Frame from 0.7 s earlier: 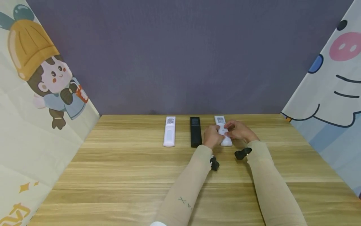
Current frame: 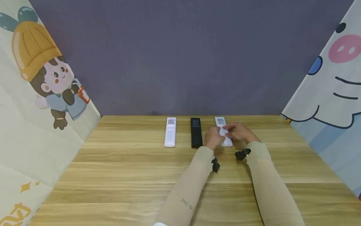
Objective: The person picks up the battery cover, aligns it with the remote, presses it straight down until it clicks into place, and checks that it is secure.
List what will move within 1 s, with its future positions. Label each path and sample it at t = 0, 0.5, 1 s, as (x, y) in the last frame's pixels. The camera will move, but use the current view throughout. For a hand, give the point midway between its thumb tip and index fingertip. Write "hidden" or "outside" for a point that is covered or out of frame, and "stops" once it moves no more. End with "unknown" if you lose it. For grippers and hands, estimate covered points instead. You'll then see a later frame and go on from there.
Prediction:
left hand: (224, 133) (225, 137) (227, 145)

